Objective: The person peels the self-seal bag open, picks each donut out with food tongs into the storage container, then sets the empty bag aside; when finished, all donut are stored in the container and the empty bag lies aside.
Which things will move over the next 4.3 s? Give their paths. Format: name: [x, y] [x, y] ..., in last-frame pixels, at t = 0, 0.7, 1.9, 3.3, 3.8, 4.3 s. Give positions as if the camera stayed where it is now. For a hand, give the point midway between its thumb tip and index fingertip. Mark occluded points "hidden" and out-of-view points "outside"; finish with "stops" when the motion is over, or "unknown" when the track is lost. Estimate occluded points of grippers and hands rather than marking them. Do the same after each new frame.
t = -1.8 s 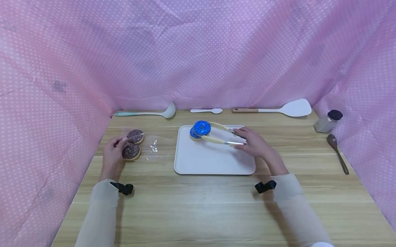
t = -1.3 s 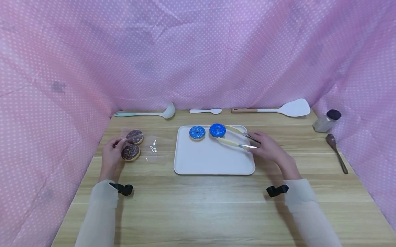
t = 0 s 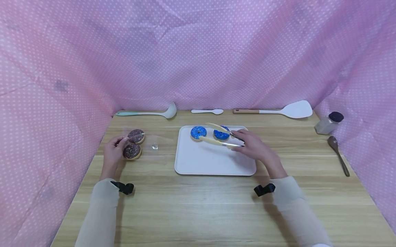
cream-tipped food tongs: [226, 139] [192, 142] [168, 145] [160, 147] [163, 147] [166, 147]
right hand: [231, 140] [196, 144] [171, 146] [164, 147] [167, 148] [169, 149]

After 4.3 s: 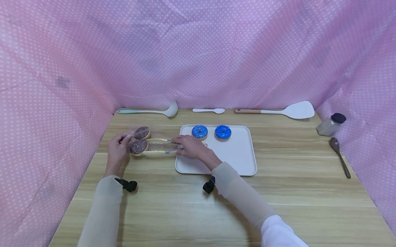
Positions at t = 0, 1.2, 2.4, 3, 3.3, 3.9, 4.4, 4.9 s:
cream-tipped food tongs: [167, 146] [174, 144] [175, 147] [173, 146] [172, 146] [175, 145] [181, 143] [192, 145]
chocolate sprinkled donut: [139, 147] [145, 143] [147, 148] [147, 148] [147, 147] [150, 144] [155, 140] [166, 141]
chocolate sprinkled donut: [142, 133] [146, 132] [144, 134] [144, 134] [144, 134] [146, 133] [147, 136] [152, 140]
right hand: [170, 147] [178, 146] [180, 147] [176, 146] [175, 147] [178, 147] [185, 145] [196, 147]

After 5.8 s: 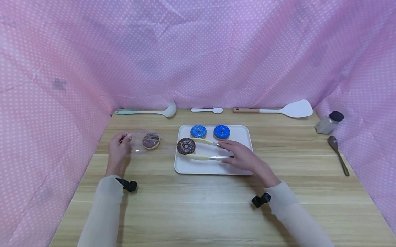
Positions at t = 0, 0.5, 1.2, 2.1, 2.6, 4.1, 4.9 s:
cream-tipped food tongs: [212, 151] [213, 150] [215, 148] [190, 145] [179, 144] [169, 145] [177, 146]
chocolate sprinkled donut: [186, 146] [191, 147] [198, 149] stops

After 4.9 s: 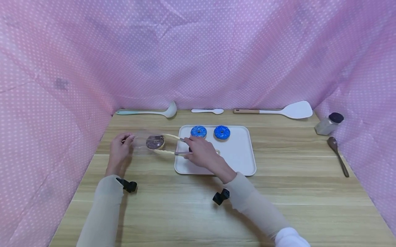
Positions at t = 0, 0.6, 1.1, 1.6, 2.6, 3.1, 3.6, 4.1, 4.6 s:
cream-tipped food tongs: [178, 146] [188, 146] [199, 147] [216, 147] [242, 157] [243, 158] [247, 158] [269, 142] [279, 144]
chocolate sprinkled donut: [155, 142] [164, 141] [173, 139] [191, 137] [217, 146] stops
right hand: [181, 149] [191, 148] [203, 150] [222, 151] [249, 161] [250, 162] [254, 161] [274, 146] [283, 147]

